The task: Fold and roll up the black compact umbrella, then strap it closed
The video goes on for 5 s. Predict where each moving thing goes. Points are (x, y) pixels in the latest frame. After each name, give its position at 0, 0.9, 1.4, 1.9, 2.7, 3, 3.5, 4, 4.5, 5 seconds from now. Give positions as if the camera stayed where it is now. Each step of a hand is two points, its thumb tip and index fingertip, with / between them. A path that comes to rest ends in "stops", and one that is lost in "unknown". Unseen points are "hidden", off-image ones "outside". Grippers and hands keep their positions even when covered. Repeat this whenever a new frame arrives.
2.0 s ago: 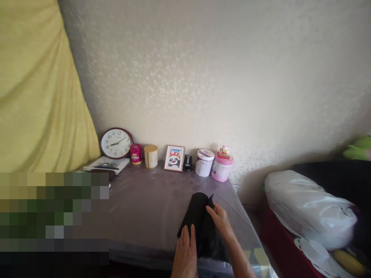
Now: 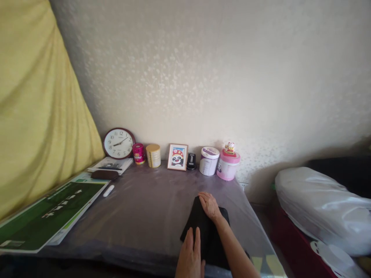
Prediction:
left hand: (199, 263)/(197, 229) (199, 263)/(197, 229) (197, 269)/(197, 229) (197, 268)/(197, 230) (191, 270)/(196, 229) (190, 273)/(197, 230) (192, 276)/(196, 231) (194, 267)/(192, 237) (196, 272)/(199, 230) (191, 264)/(197, 228)

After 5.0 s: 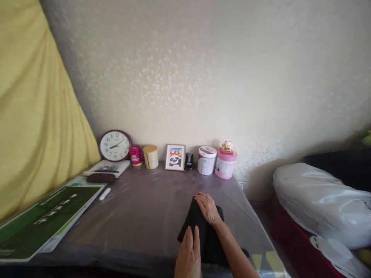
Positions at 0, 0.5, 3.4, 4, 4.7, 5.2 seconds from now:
black compact umbrella: (203, 229) (203, 228) (208, 227) (211, 231) (207, 232) (207, 230)
left hand: (191, 264)/(196, 228) (188, 269)/(193, 227) (194, 261)/(187, 226) (192, 263)/(185, 227) unknown
right hand: (198, 199)/(194, 199) (203, 208)/(199, 201) unknown

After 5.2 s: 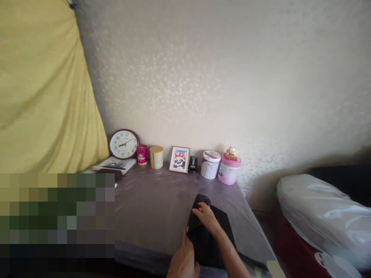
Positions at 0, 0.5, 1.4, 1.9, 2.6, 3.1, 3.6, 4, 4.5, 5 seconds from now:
left hand: (192, 266)/(190, 230) (199, 257)/(199, 234) (195, 260)/(199, 233) unknown
right hand: (194, 209)/(195, 206) (192, 211)/(189, 212) (195, 206)/(190, 209) (196, 201)/(192, 204) (228, 217)/(225, 217) (223, 220)/(223, 218) (204, 203)/(203, 203) (198, 205)/(199, 203) (197, 207)/(194, 205) (196, 213)/(190, 212)

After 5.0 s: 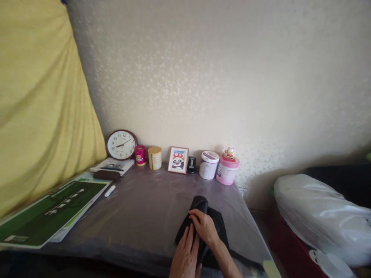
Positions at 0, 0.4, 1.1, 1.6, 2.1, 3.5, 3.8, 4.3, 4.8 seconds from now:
left hand: (198, 263)/(199, 233) (196, 262)/(198, 232) (192, 262)/(194, 232) (193, 266)/(194, 229) (186, 271)/(193, 229) (187, 277)/(193, 230) (189, 275)/(193, 238) (183, 266)/(187, 238) (200, 254)/(198, 233)
right hand: (194, 215)/(188, 213) (198, 207)/(195, 201) (195, 204)/(190, 203) (219, 202)/(216, 202) (222, 217)/(220, 220) (205, 202)/(204, 206) (198, 202)/(199, 200) (193, 204)/(195, 201) (191, 207)/(187, 211)

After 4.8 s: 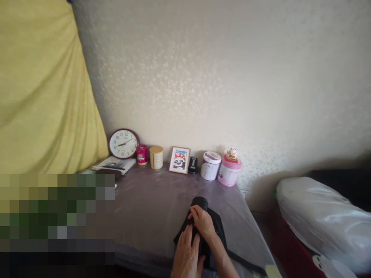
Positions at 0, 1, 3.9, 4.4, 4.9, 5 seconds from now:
black compact umbrella: (202, 233) (201, 232) (202, 226) (208, 232) (212, 235) (213, 235)
left hand: (201, 257)/(200, 235) (196, 256)/(194, 229) (191, 256)/(190, 233) (195, 261)/(189, 229) unknown
right hand: (193, 209)/(189, 212) (202, 198)/(198, 196) (203, 259)/(200, 245) (219, 240)/(216, 243) (244, 232)/(243, 235) (232, 221)/(227, 218)

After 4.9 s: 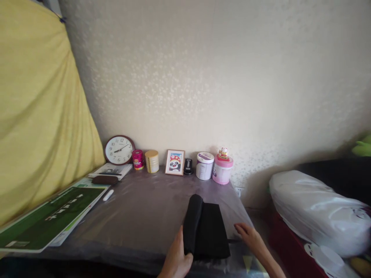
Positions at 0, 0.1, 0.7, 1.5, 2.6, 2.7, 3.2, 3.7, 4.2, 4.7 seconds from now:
black compact umbrella: (205, 229) (206, 230) (204, 228) (207, 229) (201, 228) (199, 229) (198, 226) (199, 229) (202, 230) (202, 229)
right hand: (235, 225)/(234, 227) (223, 215)/(219, 213) (190, 203)/(186, 206) (217, 216)/(219, 215) (185, 207)/(184, 209) (184, 207)/(183, 212) (183, 216)/(179, 218) (188, 206)/(184, 207) (208, 199)/(207, 198) (213, 218)/(214, 218)

